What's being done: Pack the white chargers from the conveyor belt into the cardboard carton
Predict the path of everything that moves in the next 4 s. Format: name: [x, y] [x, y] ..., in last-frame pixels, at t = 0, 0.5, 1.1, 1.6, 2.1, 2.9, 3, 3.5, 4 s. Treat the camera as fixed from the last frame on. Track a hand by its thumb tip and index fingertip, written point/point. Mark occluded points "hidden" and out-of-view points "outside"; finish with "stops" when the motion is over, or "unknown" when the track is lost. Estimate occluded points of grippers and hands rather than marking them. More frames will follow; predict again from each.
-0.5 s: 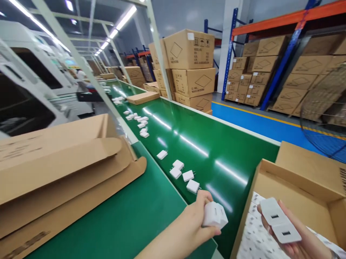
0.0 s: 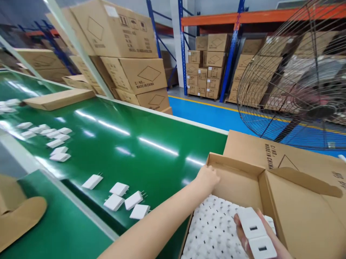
pair of white chargers: [174, 212] [206, 187] [200, 186] hidden hidden hidden hidden hidden hidden
pair of white chargers: [256, 233] [234, 185] [212, 193] hidden hidden hidden hidden hidden hidden
pair of white chargers: [137, 206] [137, 206] [140, 217] outside hidden hidden hidden hidden hidden
pair of white chargers: [116, 196] [116, 196] [116, 196] [116, 196] [120, 213] [131, 211] [133, 212] [127, 218] hidden
left hand: [213, 183]/[215, 183] [207, 173]/[211, 175] [146, 204]/[148, 197] [160, 239]/[171, 219] outside outside outside outside outside
right hand: [253, 214]/[236, 219] [229, 184]/[231, 183] [185, 193]/[184, 190] [214, 181]/[217, 179] [124, 221]/[135, 213] [145, 208]/[152, 203] [148, 211]/[155, 206] [137, 217]/[146, 209] outside

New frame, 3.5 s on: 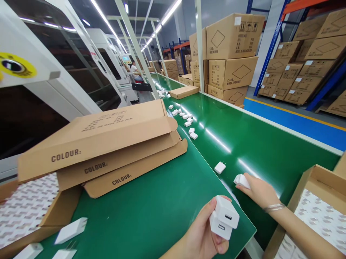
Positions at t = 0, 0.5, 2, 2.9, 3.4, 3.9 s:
pair of white chargers: [224, 217] [260, 234] outside [315, 204] hidden hidden
pair of white chargers: [242, 181] [310, 253] outside outside hidden hidden
white charger: [220, 168] [220, 168] [220, 168] [220, 168] [220, 168] [268, 196]
white charger: [194, 135] [194, 135] [194, 135] [194, 135] [208, 156] [240, 181]
left hand: [215, 196]/[229, 201] [255, 208]/[271, 219] outside [326, 201]/[324, 204] [216, 165]/[218, 162] [243, 181]/[248, 173]
right hand: [239, 185]/[244, 184] [296, 255]/[288, 227] outside outside [292, 212]/[278, 204] [274, 202]/[265, 192]

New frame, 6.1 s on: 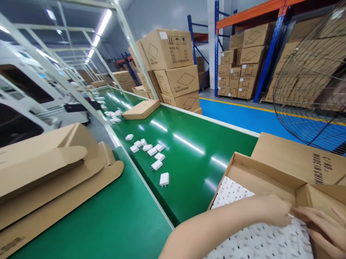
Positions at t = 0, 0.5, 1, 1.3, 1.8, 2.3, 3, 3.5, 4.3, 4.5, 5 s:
pair of white chargers: [161, 173] [164, 177] [158, 169] [158, 167] [161, 170] [162, 174] [163, 201] [177, 199] [172, 212] [172, 216] [207, 179]
pair of white chargers: [159, 152] [159, 152] [159, 152] [159, 152] [167, 152] [166, 154] [189, 205] [200, 205] [196, 216] [196, 219] [251, 177]
left hand: [290, 219]/[287, 212] [170, 185]/[166, 177] [158, 172]/[159, 170] [156, 175]/[159, 172] [164, 178]/[165, 171] [167, 181]/[169, 172] [176, 221]/[182, 194] [183, 223]/[188, 196] [182, 235]/[188, 206] [181, 242]/[189, 210] [213, 198]/[217, 170]

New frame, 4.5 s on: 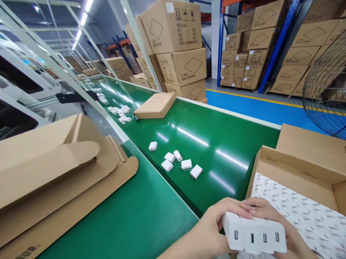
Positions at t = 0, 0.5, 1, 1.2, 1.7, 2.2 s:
pair of white chargers: [242, 232] [265, 183] [272, 179] [274, 177] [269, 173] hidden
pair of white chargers: [271, 236] [304, 177] [290, 180] [285, 182] [288, 182] hidden
pair of white chargers: [169, 161] [169, 161] [169, 161] [169, 161] [186, 166] [185, 171]
left hand: outside/[254, 221] [274, 204]/[266, 169] [277, 183]/[281, 179] [274, 174]/[274, 176] [198, 173]/[203, 170] [193, 184]/[200, 177]
right hand: [258, 238]/[250, 216] [294, 184]/[286, 174] [283, 187]/[274, 177] [280, 172]/[274, 178] [240, 182]/[234, 184] unknown

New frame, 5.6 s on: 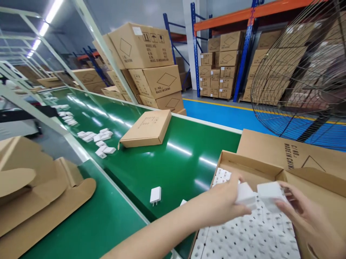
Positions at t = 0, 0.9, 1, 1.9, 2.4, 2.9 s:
white charger: [183, 203] [183, 203] [183, 203] [196, 199] [202, 226] [202, 237]
white charger: [156, 194] [168, 203] [170, 204] [164, 207] [146, 245] [164, 249]
left hand: [252, 215]/[244, 185] [199, 176]/[207, 173] [165, 194]/[177, 186] [183, 211]/[182, 199] [182, 242]/[192, 220] outside/[198, 222]
right hand: [273, 201]/[269, 189] [258, 179]/[254, 180] [235, 184]/[231, 182] [188, 207]/[189, 194] [196, 235]/[190, 207] [195, 241]/[189, 213]

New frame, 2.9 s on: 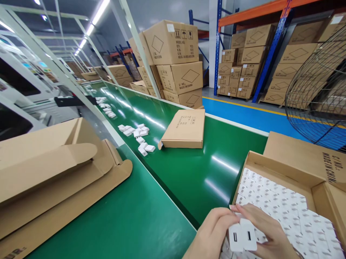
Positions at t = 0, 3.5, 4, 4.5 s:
flat cardboard box: [184, 129] [26, 144] outside outside
pair of white chargers: hidden [122, 181] [122, 181] [152, 181]
left hand: outside/[240, 219] outside outside [156, 178]/[168, 173]

